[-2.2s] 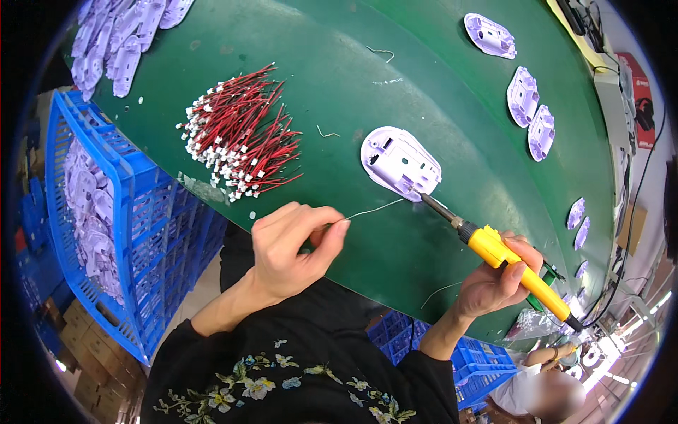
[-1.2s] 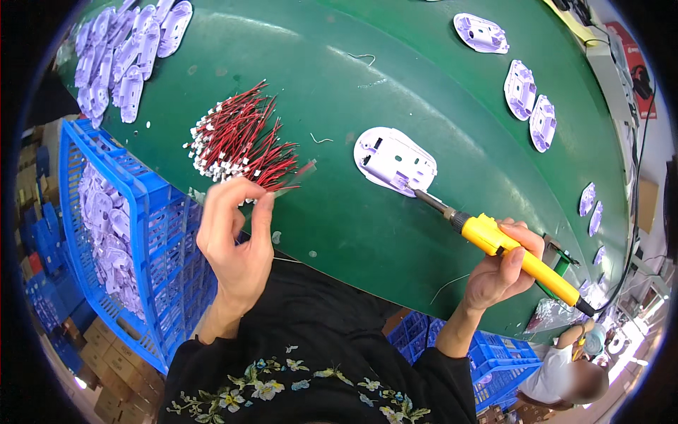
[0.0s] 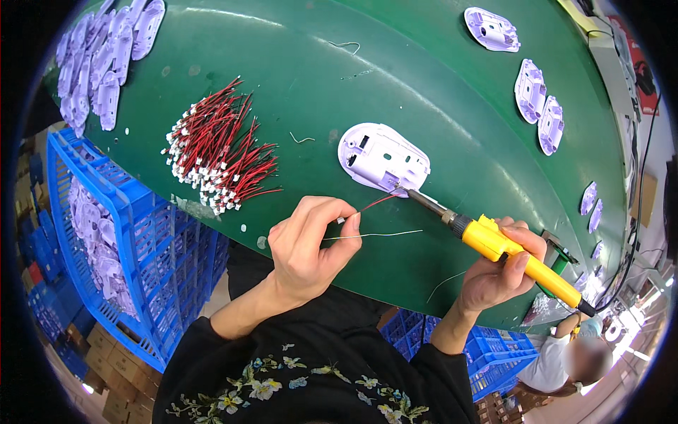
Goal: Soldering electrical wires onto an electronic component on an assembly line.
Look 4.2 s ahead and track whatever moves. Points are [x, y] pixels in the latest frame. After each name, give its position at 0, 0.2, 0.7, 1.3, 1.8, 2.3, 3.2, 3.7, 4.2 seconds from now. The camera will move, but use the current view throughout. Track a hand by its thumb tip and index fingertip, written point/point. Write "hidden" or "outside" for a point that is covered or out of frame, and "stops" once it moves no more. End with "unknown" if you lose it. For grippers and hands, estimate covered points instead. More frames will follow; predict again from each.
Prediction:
yellow soldering iron: [496, 243] [495, 242] [498, 243] [499, 243] [501, 244] [491, 231] [470, 209] [456, 208] [456, 208]
silver solder wire: [381, 234] [383, 232] [381, 229] [379, 220] [394, 220] [399, 223] [359, 186] [359, 194] [357, 194]
lavender plastic mouse base: [383, 158] [383, 158] [383, 158] [383, 158] [379, 157] [376, 172] [355, 193] [353, 188] [353, 188]
red-black wire with white connector: [371, 205] [370, 204] [369, 203] [371, 204] [377, 192] [384, 230] [333, 180] [329, 180] [325, 178]
left hand: [351, 218]/[345, 210] [352, 216]/[347, 208] [349, 215]/[344, 208] [346, 213]/[342, 207] [363, 210]/[366, 202] [352, 226]/[364, 218] [322, 187]/[319, 182] [319, 191]/[314, 187] [316, 190]/[310, 187]

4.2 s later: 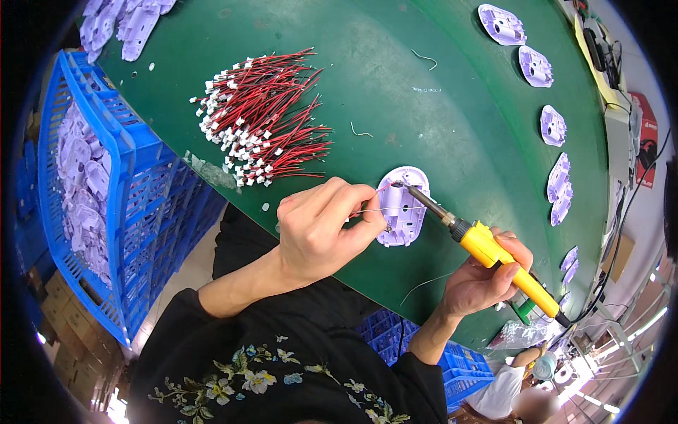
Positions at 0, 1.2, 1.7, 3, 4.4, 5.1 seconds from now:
yellow soldering iron: [487, 247] [516, 238] [536, 237] [572, 284] [509, 247] [510, 247]
silver solder wire: [390, 209] [362, 198] [212, 301] [212, 301] [407, 188] [404, 189]
lavender plastic mouse base: [402, 206] [400, 208] [146, 213] hidden hidden hidden
lavender plastic mouse base: [552, 125] [552, 125] [552, 125] [556, 159] [432, 166] [432, 166]
left hand: [364, 198]/[364, 196] [360, 219]/[364, 210] [123, 224]/[122, 202] [544, 158]/[552, 146] [377, 188]/[381, 186] [368, 186]/[375, 182]
right hand: [520, 265]/[502, 238] [521, 256]/[527, 228] [543, 263]/[548, 232] [573, 299]/[578, 278] [526, 258]/[520, 239] [526, 257]/[518, 235]

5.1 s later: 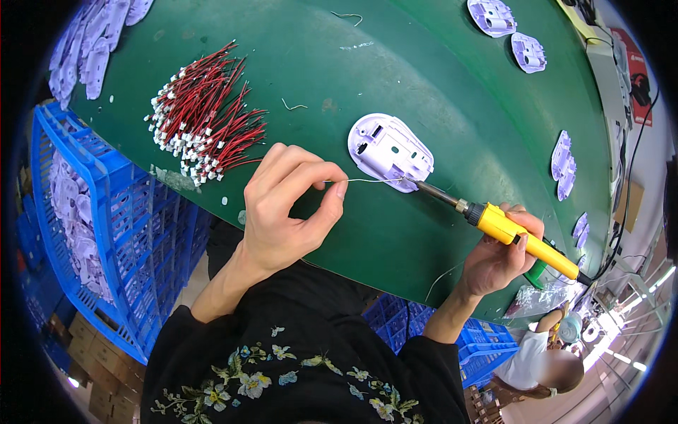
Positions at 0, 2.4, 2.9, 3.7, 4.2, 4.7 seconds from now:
yellow soldering iron: [504, 228] [498, 222] [499, 223] [489, 220] stops
silver solder wire: [371, 180] [367, 178] [368, 177] [250, 125] [347, 183] [338, 169]
red-black wire with white connector: hidden hidden hidden [243, 147] [334, 191] [346, 167]
left hand: [327, 185]/[332, 179] [331, 180]/[336, 173] [331, 180]/[336, 173] [244, 158]/[234, 141] [316, 195]/[315, 186] [345, 172]/[334, 168]
right hand: [523, 238]/[513, 212] [517, 230]/[506, 206] [519, 230]/[508, 206] [512, 226]/[501, 203] stops

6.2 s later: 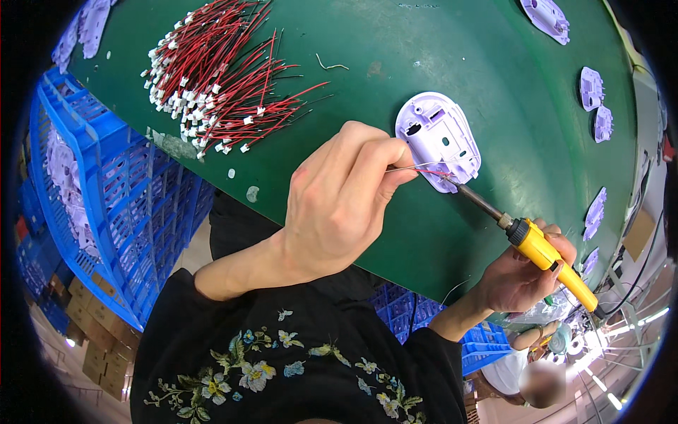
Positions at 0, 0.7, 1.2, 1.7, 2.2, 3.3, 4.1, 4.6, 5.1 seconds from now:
yellow soldering iron: [535, 245] [535, 245] [534, 244] [533, 244] [533, 244] [535, 244] [538, 241] [562, 220] [534, 186]
silver solder wire: [413, 166] [418, 165] [420, 166] [417, 165] [418, 164] [424, 156] [418, 153] [393, 122] [379, 119]
lavender plastic mouse base: [438, 139] [438, 139] [438, 139] [438, 139] [438, 139] [438, 139] [438, 139] [416, 139] [407, 139]
red-black wire with white connector: [422, 171] [426, 169] [427, 173] [425, 172] [423, 171] [421, 165] [418, 160] [369, 151] [359, 140]
left hand: [407, 166]/[398, 156] [408, 165]/[400, 156] [409, 166]/[398, 155] [405, 164]/[395, 155] [403, 163]/[395, 153] [403, 163]/[393, 153] [398, 157]/[393, 147] [359, 134]/[361, 125] [359, 132]/[353, 120]
right hand: [557, 268]/[549, 238] [558, 267]/[548, 236] [558, 265]/[548, 235] [558, 266]/[548, 233] [556, 265]/[546, 234] [559, 265]/[550, 233] [562, 263]/[554, 229] [589, 246]/[579, 206] [568, 209]/[554, 172]

